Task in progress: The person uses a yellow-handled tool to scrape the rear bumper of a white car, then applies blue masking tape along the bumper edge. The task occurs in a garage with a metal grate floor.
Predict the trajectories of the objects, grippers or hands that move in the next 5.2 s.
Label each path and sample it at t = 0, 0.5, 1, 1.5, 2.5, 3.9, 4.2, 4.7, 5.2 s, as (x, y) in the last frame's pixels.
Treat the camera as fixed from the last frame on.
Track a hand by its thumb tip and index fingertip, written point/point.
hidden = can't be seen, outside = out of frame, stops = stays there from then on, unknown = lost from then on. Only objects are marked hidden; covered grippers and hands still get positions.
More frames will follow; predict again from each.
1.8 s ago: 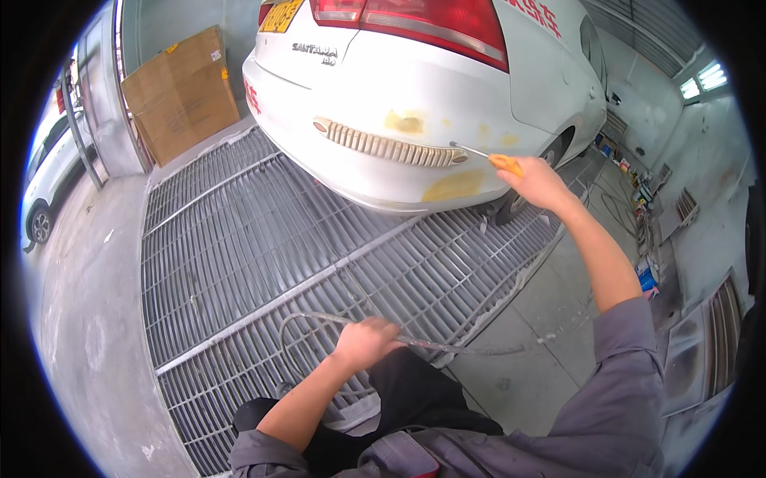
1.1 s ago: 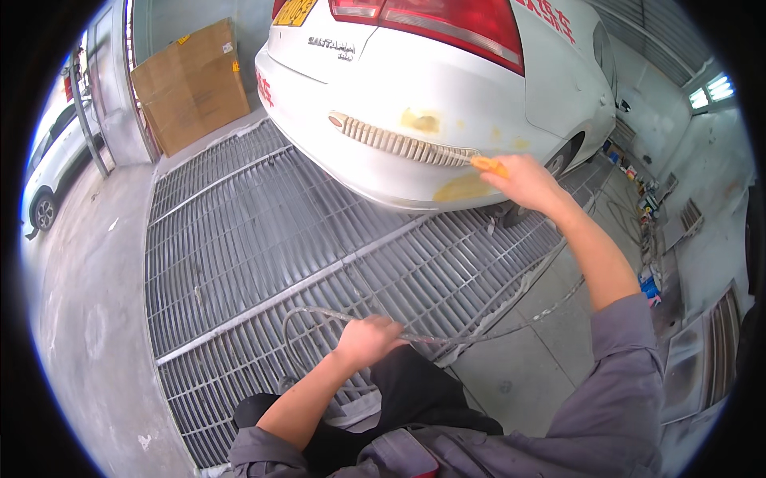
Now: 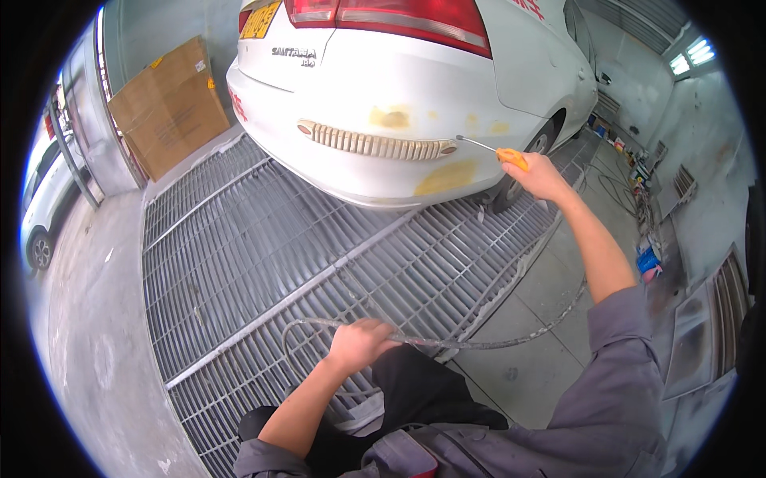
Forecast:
yellow-handled air blow gun: (506, 155) (497, 179) (467, 200) (460, 202) (430, 202) (347, 191) (331, 182) (331, 180) (419, 209)
grey air hose: (413, 341) (398, 321) (392, 320) (390, 320) (369, 323) (320, 320) (316, 317) (320, 312) (353, 316)
left hand: (397, 344)/(388, 330) (382, 329)/(372, 321) (378, 329)/(368, 323) (376, 329)/(365, 327) (345, 332)/(347, 328) (296, 325)/(293, 319) (293, 326)/(290, 319) (297, 323)/(295, 318) (337, 323)/(332, 318)
right hand: (504, 168)/(512, 167) (493, 188)/(497, 184) (463, 205)/(469, 202) (455, 208)/(461, 204) (426, 209)/(434, 203) (340, 200)/(352, 196) (324, 190)/(336, 190) (325, 188)/(337, 186) (411, 215)/(417, 206)

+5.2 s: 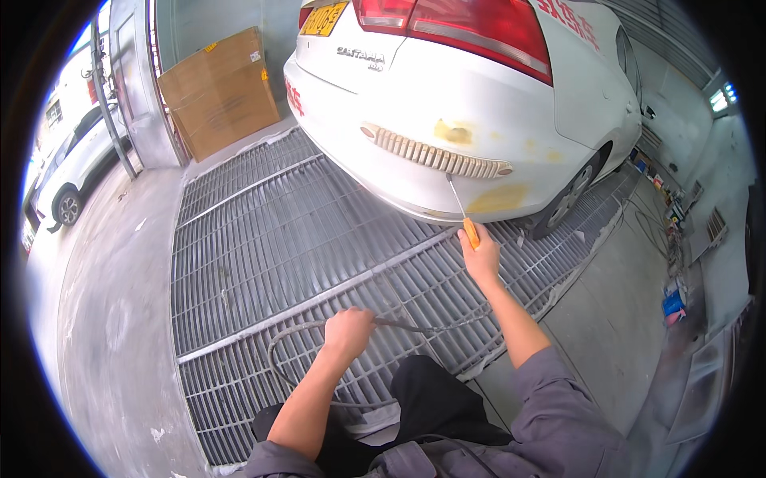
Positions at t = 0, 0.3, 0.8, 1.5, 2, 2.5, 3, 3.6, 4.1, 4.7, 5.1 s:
yellow-handled air blow gun: (469, 226) (504, 228) (543, 207) (536, 174) (508, 157) (446, 123) (411, 106) (449, 114) (524, 145) (555, 159) (534, 152)
grey air hose: (389, 323) (402, 327) (423, 330) (441, 342) (438, 342) (431, 335) (424, 326) (436, 337) (448, 349) stops
left hand: (372, 327)/(367, 322) (384, 329)/(379, 324) (405, 335)/(404, 326) (424, 346)/(424, 334) (421, 346)/(421, 333) (416, 341)/(410, 330) (408, 334)/(402, 325) (420, 344)/(416, 330) (431, 355)/(432, 339) stops
right hand: (461, 231)/(467, 223) (495, 233)/(501, 230) (535, 214)/(540, 220) (535, 191)/(550, 197) (507, 174)/(527, 180) (452, 143)/(480, 145) (414, 126)/(440, 125) (459, 133)/(483, 131) (532, 165)/(546, 166) (563, 178)/(577, 182) (541, 170)/(555, 173)

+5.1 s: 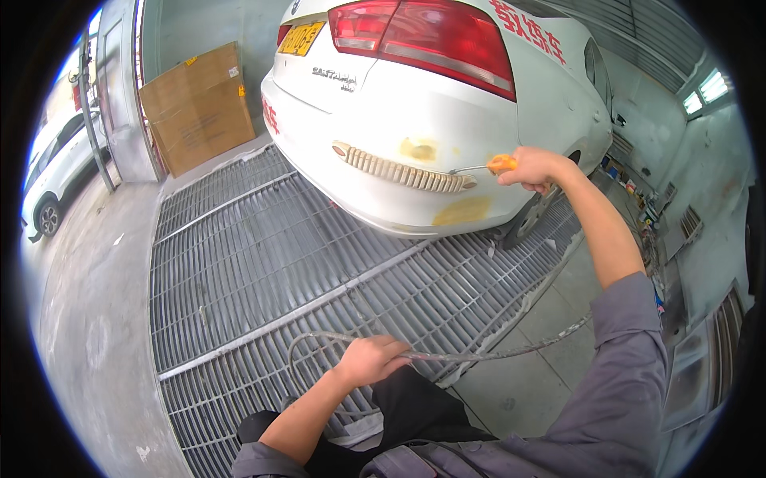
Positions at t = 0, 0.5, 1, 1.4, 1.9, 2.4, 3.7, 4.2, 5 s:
yellow-handled air blow gun: (497, 165) (488, 165) (510, 167) (493, 161) (509, 163) (500, 154) (501, 155) (482, 150) (482, 147)
right hand: (503, 182)/(517, 184) (493, 183)/(508, 184) (515, 185)/(530, 187) (500, 180)/(514, 181) (518, 182)/(532, 180) (507, 173)/(520, 176) (508, 174)/(523, 175) (491, 170)/(505, 170) (492, 168)/(507, 166)

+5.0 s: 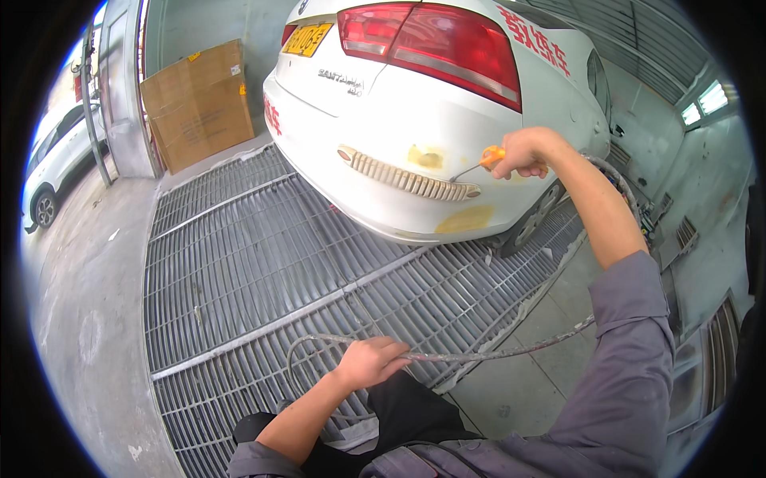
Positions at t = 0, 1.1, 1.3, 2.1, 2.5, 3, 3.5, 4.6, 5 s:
yellow-handled air blow gun: (490, 158) (402, 138) (384, 134) (447, 148) (493, 163) (516, 174) (524, 207) (489, 243) (474, 244)
grey air hose: (424, 356) (417, 355) (415, 352) (427, 361) (430, 364) (434, 368) (409, 357) (389, 350) (386, 350)
right hand: (498, 179)/(512, 177) (412, 157)/(436, 155) (394, 151)/(415, 148) (457, 166)/(473, 165) (501, 182)/(515, 183) (523, 193)/(535, 194) (519, 222)/(531, 229) (479, 248)/(484, 243) (465, 250)/(471, 242)

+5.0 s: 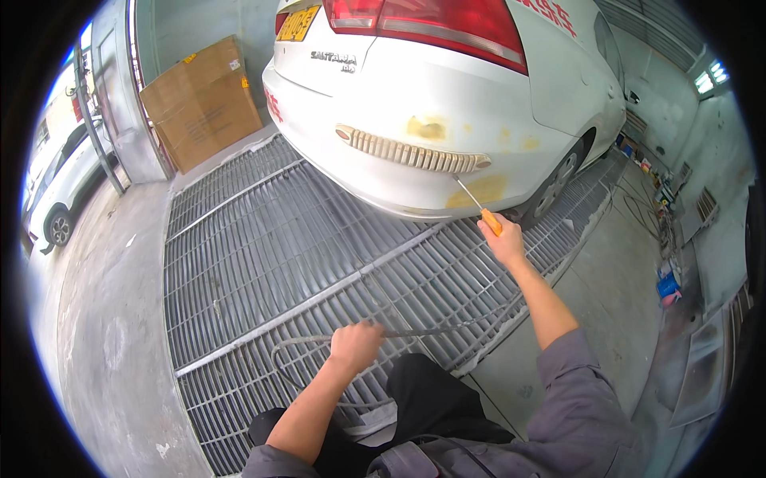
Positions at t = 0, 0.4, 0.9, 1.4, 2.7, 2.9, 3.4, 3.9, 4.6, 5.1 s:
yellow-handled air blow gun: (488, 217) (472, 217) (449, 215) (412, 208) (352, 188) (343, 182) (401, 207) (489, 221) (536, 168) (513, 149)
grey air hose: (400, 333) (387, 333) (366, 316) (356, 316) (281, 326) (281, 329) (359, 309) (390, 320) (444, 340) (446, 341)
left hand: (381, 341)/(376, 335) (363, 340)/(362, 336) (341, 322)/(342, 318) (333, 323)/(334, 317) (319, 321)/(313, 310) (319, 318)/(311, 308) (335, 318)/(337, 313) (365, 326)/(368, 318) (416, 347)/(429, 333) (424, 348)/(432, 332)
right hand: (479, 224)/(485, 215) (463, 223)/(469, 214) (441, 219)/(446, 212) (403, 213)/(413, 212) (340, 189)/(351, 197) (333, 181)/(341, 187) (392, 209)/(400, 213) (477, 222)/(481, 227) (531, 182)/(548, 192) (517, 170)/(531, 174)

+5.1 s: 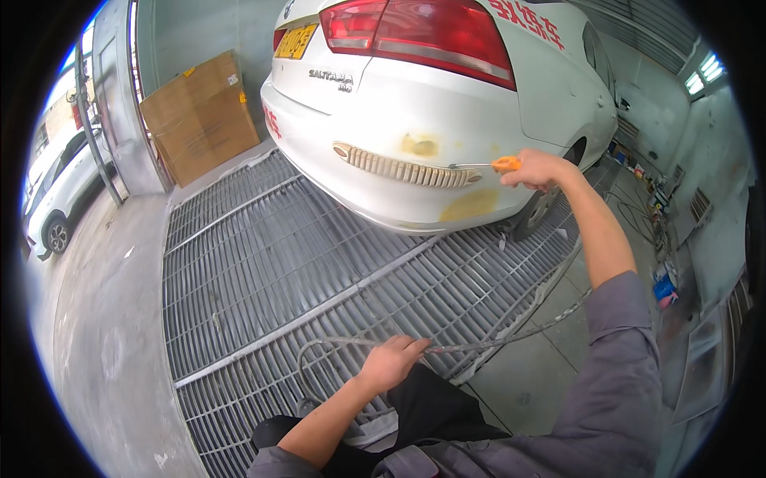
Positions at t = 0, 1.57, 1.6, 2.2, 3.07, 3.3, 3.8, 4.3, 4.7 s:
yellow-handled air blow gun: (502, 164) (368, 138) (370, 136) (487, 159) (505, 221) (478, 233) (441, 230) (399, 221) (368, 202)
grey air hose: (442, 349) (410, 321) (409, 321) (432, 343) (402, 321) (391, 325) (372, 321) (352, 318) (341, 314)
left hand: (421, 357)/(428, 341) (391, 333)/(392, 320) (390, 333)/(391, 320) (413, 349)/(417, 333) (382, 331)/(381, 321) (373, 332)/(370, 323) (354, 328)/(351, 321) (331, 324)/(331, 318) (321, 320)/(323, 315)
right hand: (505, 183)/(520, 186) (385, 143)/(395, 137) (385, 145)/(395, 138) (494, 179)/(513, 178) (499, 228)/(508, 230) (471, 235)/(480, 239) (434, 233)/(441, 233) (388, 225)/(401, 227) (357, 207)/(373, 211)

